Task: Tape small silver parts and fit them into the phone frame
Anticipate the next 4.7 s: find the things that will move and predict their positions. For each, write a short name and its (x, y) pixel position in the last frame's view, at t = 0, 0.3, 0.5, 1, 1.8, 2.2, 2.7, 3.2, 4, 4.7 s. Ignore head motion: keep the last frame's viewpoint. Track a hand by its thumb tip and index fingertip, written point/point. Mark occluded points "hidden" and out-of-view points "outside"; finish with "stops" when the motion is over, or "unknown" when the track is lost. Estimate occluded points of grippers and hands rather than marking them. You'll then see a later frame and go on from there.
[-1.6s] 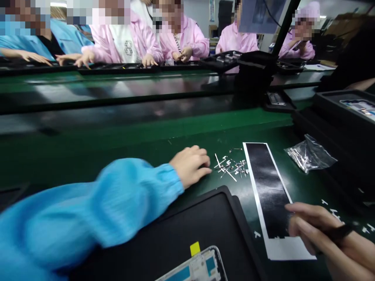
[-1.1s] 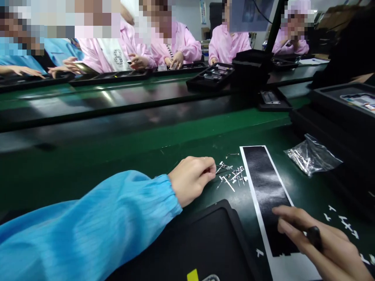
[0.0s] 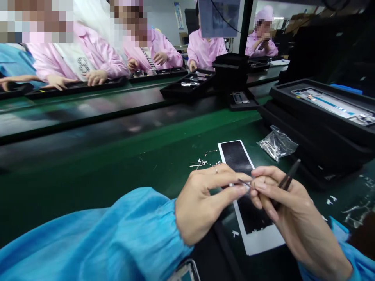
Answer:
black tweezers: (286, 183) (312, 213) (330, 235) (319, 238) (333, 235) (333, 233) (328, 228) (327, 227) (326, 227) (322, 227)
small thin silver part: (244, 183) (289, 207) hidden hidden hidden hidden hidden hidden (264, 214) (264, 216)
thin black tape strip: hidden hidden hidden hidden hidden hidden (273, 219) (274, 221) (268, 215) (266, 216)
left hand: (243, 185)/(254, 186) (283, 205)/(296, 227) (260, 222)/(266, 240) (256, 238)/(265, 246) (267, 240)/(264, 252) (262, 240)/(268, 245) (274, 238)/(272, 244) (271, 240)/(271, 244) (262, 219)/(269, 223) (260, 221)/(269, 226)
right hand: (254, 178)/(252, 174) (280, 204)/(273, 204) (308, 227)/(299, 235) (292, 233)/(291, 231) (300, 228)/(299, 224) (299, 224)/(299, 223) (296, 222)/(295, 226) (300, 221)/(297, 224) (292, 217)/(292, 215) (291, 219)/(290, 217)

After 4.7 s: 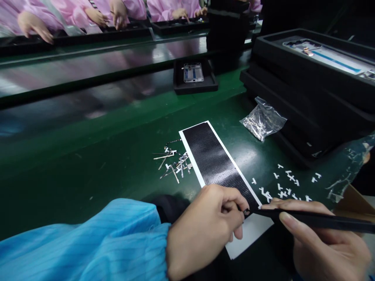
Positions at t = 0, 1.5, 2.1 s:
black tweezers: (313, 220) hidden (296, 237)
small thin silver part: (246, 212) (254, 197) hidden
thin black tape strip: (248, 212) (256, 197) hidden
left hand: (242, 218)/(252, 223) (259, 200)/(260, 212) (248, 226)/(253, 252)

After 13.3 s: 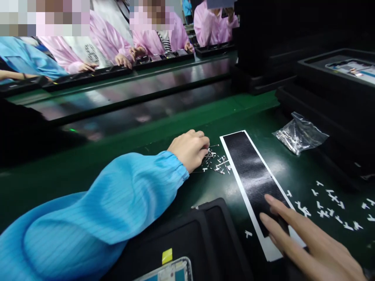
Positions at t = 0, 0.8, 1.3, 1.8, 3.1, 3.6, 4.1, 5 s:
black tweezers: (284, 228) (299, 249) outside outside (349, 239) (351, 236) (366, 251) (361, 250)
small thin silver part: hidden (223, 164) (293, 225) (300, 234) hidden hidden (279, 226) (278, 228)
left hand: (206, 152)/(207, 155) (227, 177)/(231, 163) (302, 212)/(290, 201) (294, 226)/(304, 244) (282, 245)/(282, 240) (281, 250)/(283, 256) (269, 230)/(285, 233) (271, 233)/(287, 238)
right hand: (280, 241)/(254, 215) (287, 233)/(271, 214) (288, 244)/(282, 252) (326, 268)/(292, 240) (309, 226)/(306, 227) (315, 228)/(313, 222) (316, 233)/(317, 231) (312, 236)/(313, 233)

